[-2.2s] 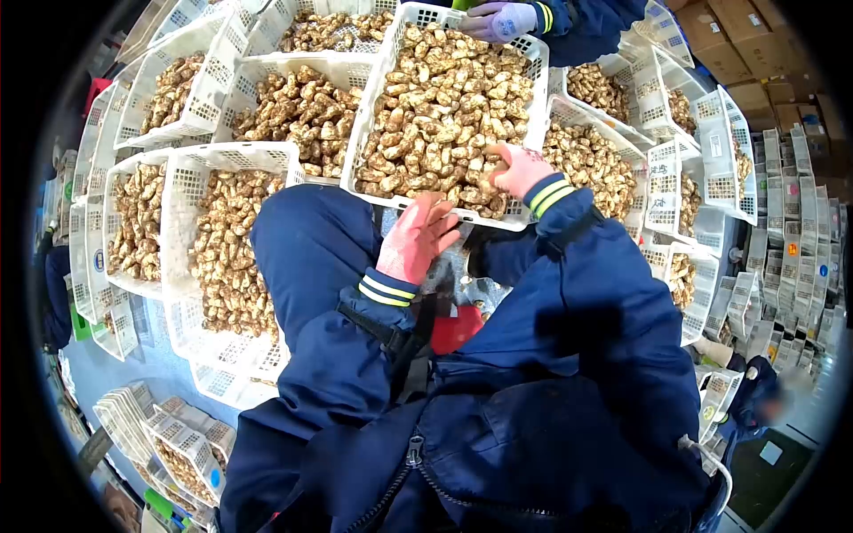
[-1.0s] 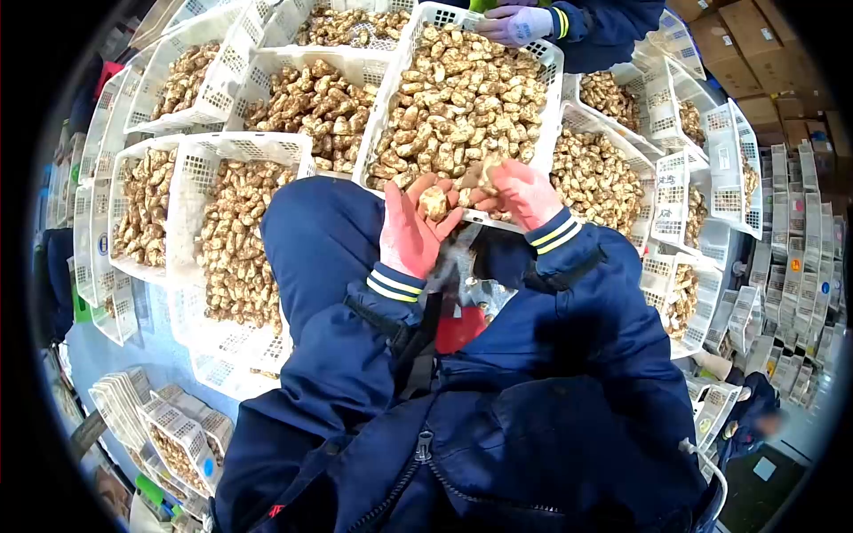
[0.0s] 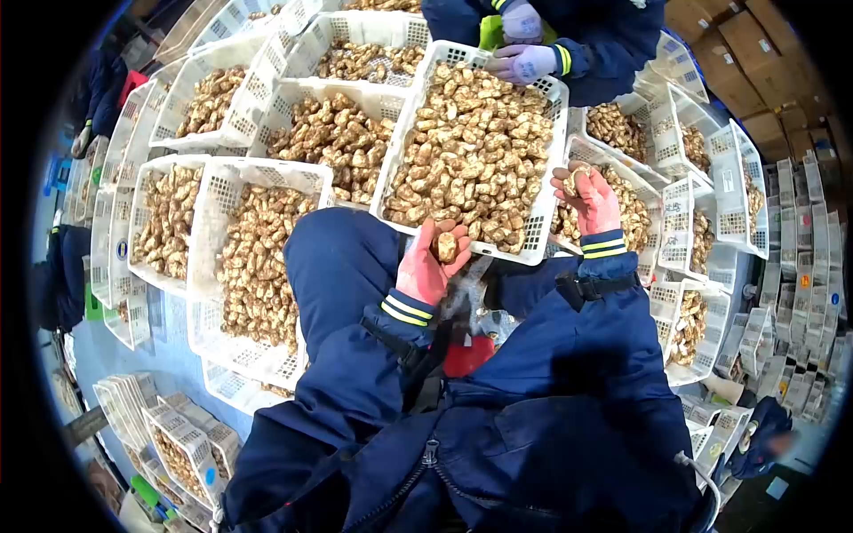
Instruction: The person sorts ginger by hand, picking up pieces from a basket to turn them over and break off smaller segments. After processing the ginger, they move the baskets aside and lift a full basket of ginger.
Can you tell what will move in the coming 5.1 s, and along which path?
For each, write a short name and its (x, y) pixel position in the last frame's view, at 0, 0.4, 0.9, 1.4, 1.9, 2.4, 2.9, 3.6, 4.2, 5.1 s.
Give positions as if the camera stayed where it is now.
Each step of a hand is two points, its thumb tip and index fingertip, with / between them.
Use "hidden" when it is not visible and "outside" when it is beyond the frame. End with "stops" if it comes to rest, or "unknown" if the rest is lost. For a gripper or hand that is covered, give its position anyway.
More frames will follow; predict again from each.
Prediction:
pale-tipped ginger piece: (576, 179) (602, 185) (614, 180) (554, 173) (562, 177) (548, 181) hidden hidden hidden hidden
small pale ginger piece: hidden hidden hidden hidden hidden hidden hidden hidden (517, 166) (440, 239)
left hand: (424, 218)/(450, 221) (424, 219)/(450, 220) (425, 220)/(450, 222) (423, 220)/(448, 220) (425, 219)/(449, 220) (439, 227)/(452, 219) (454, 239)/(452, 222) (451, 227)/(476, 230) (446, 228)/(471, 231) (426, 216)/(434, 213)
right hand: (584, 167)/(569, 161) (616, 165)/(603, 161) (621, 161)/(615, 151) (550, 180)/(551, 152) (580, 162)/(557, 151) (557, 165)/(544, 155) (571, 173)/(570, 156) (536, 161)/(529, 143) (537, 159)/(517, 151) (434, 144)/(442, 128)

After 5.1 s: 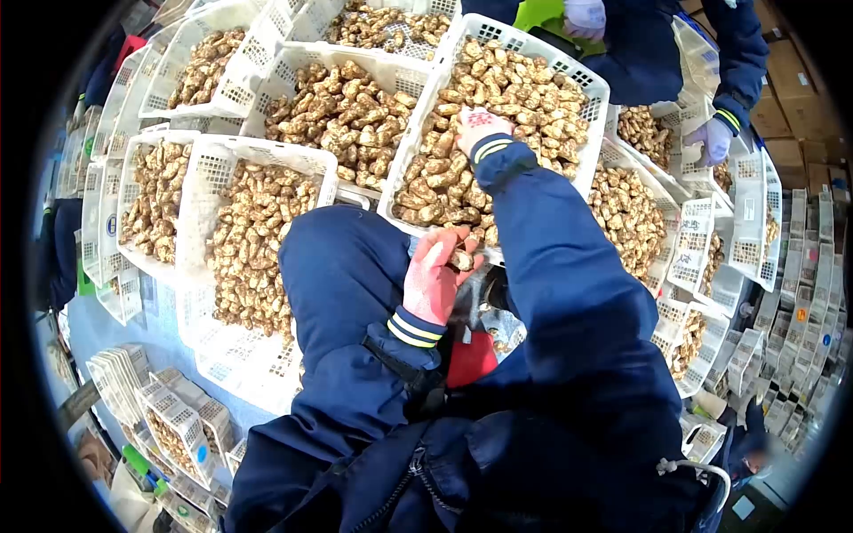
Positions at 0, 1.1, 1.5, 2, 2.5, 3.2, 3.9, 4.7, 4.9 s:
small pale ginger piece: (460, 259) (474, 247) hidden hidden hidden hidden hidden hidden hidden
oblong ginger piece: hidden hidden hidden (501, 175) (459, 280) (459, 279) (450, 269) (467, 261) (474, 265)
knobby ginger piece: hidden hidden hidden hidden hidden (457, 244) (461, 242) (486, 245) (490, 247)
left hand: (446, 231)/(455, 226) (448, 229)/(482, 221) (463, 241)/(490, 242) (448, 238)/(461, 227) (454, 237)/(472, 239) (462, 246)/(462, 232) (426, 229)/(458, 221) (434, 233)/(467, 222) (443, 230)/(482, 223)
right hand: (456, 133)/(466, 115) (479, 259)/(469, 221) (624, 199)/(636, 175) (495, 180)/(493, 162) (480, 185)/(485, 168) (513, 174)/(516, 165) (528, 188)/(512, 176) (608, 225)/(626, 200) (491, 256)/(498, 214)

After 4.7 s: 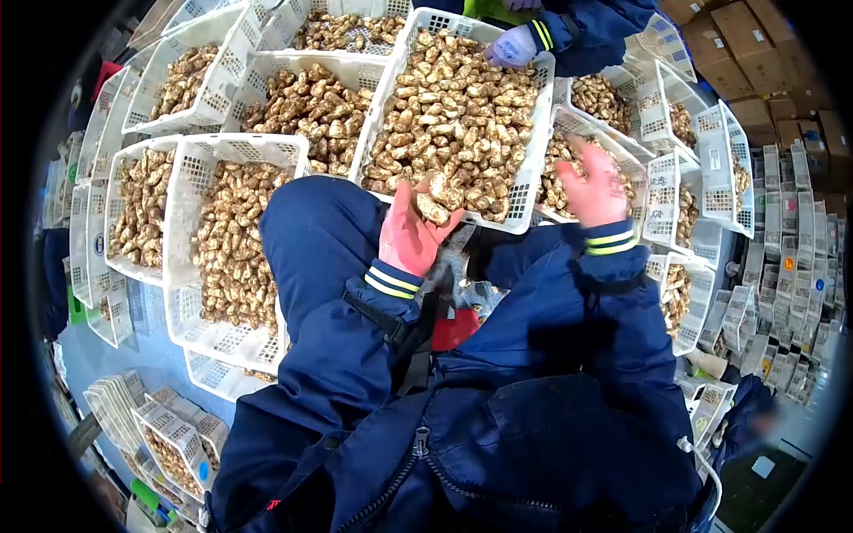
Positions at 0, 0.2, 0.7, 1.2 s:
knobby ginger piece: (446, 192) (450, 191) (482, 184) hidden
right hand: (559, 161)/(572, 136) (451, 196)/(453, 160) (498, 160)/(473, 144) (623, 128)/(607, 119)

